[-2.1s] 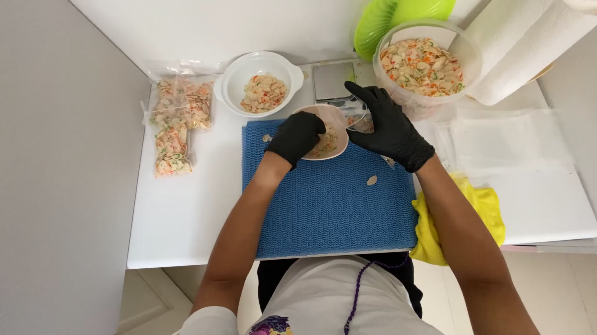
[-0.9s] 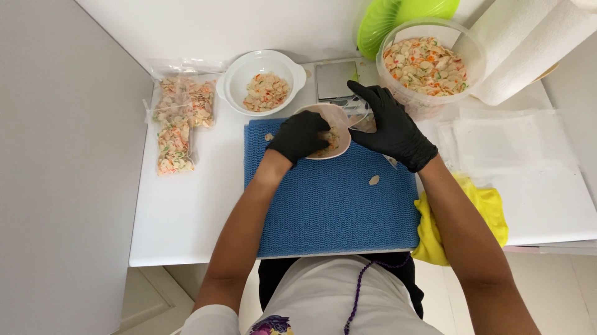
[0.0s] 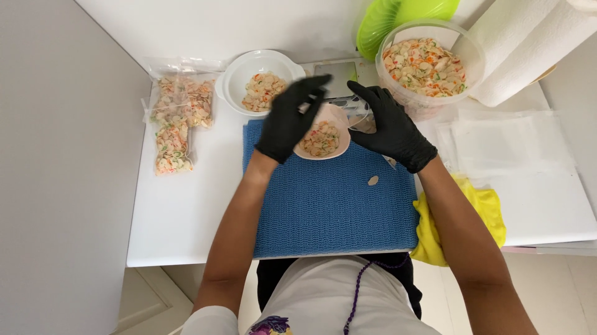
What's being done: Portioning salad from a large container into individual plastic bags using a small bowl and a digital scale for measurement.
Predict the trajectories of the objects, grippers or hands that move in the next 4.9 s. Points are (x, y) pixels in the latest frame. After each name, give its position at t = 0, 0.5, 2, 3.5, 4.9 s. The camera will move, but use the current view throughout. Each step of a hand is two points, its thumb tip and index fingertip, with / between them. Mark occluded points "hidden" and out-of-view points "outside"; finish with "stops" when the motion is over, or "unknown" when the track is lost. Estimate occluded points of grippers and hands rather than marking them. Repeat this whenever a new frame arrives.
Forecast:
left hand: (326, 95)/(333, 76) (321, 129)/(325, 125) (329, 132)/(328, 126) (318, 124)/(323, 121) (327, 126)/(323, 121)

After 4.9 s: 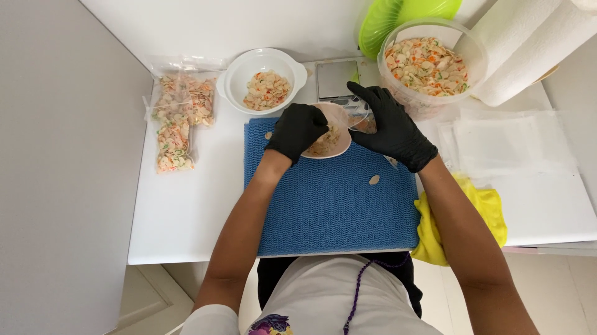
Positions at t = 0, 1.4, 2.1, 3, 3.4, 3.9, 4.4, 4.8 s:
left hand: (328, 126)/(324, 120) (321, 122)/(323, 112) (335, 142)/(330, 121) (321, 105)/(320, 104) (345, 106)/(339, 91) (325, 122)/(323, 115) (322, 126)/(323, 123) (332, 101)/(332, 95)

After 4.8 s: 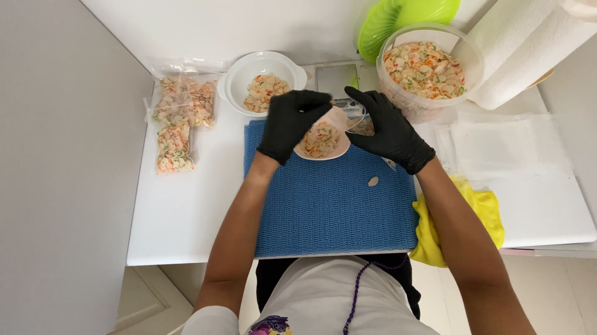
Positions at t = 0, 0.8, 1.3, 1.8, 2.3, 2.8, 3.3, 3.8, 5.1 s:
left hand: (331, 104)/(331, 97) (319, 127)/(322, 121) (326, 133)/(327, 125) (327, 137)/(330, 120) (318, 132)/(323, 124) (340, 107)/(342, 95) (326, 131)/(323, 120) (310, 130)/(316, 117) (318, 127)/(317, 120)

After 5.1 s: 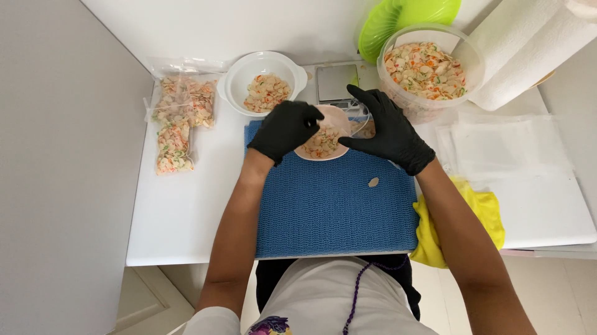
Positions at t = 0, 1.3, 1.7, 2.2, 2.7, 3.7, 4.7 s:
clear plastic bag of salad: (363, 125) (364, 122) (365, 122) (366, 122) (365, 122) (364, 123) (395, 124)
left hand: (318, 127)/(317, 120) (352, 108)/(355, 101) (325, 140)/(325, 122) (319, 128)/(322, 124) (351, 112)/(352, 102) (323, 109)/(328, 96) (334, 111)/(336, 94)
right hand: (343, 144)/(352, 88) (345, 137)/(355, 87) (346, 136)/(355, 85) (347, 134)/(355, 85) (344, 134)/(353, 85) (346, 134)/(354, 85) (424, 81)/(430, 54)

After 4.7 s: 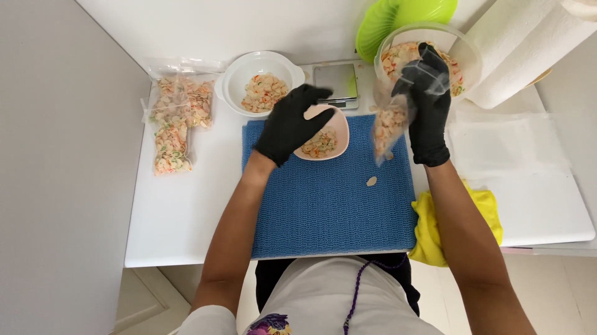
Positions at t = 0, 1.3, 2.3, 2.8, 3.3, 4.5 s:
clear plastic bag of salad: (392, 123) (359, 120) stops
left hand: (331, 110)/(333, 93) (329, 105)/(330, 93) (316, 121)/(318, 116) (321, 126)/(324, 110) (319, 134)/(323, 127) (338, 129)/(336, 115)
right hand: (420, 80)/(426, 52) (340, 130)/(349, 85) stops

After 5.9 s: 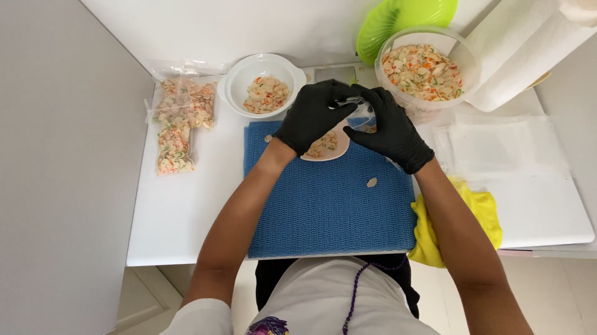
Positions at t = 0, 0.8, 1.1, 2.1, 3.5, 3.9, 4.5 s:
left hand: (359, 101)/(360, 93) (315, 133)/(323, 130) (322, 106)/(327, 101) (325, 137)/(329, 133) (325, 138)/(328, 134) (343, 111)/(342, 103) (328, 148)/(330, 131)

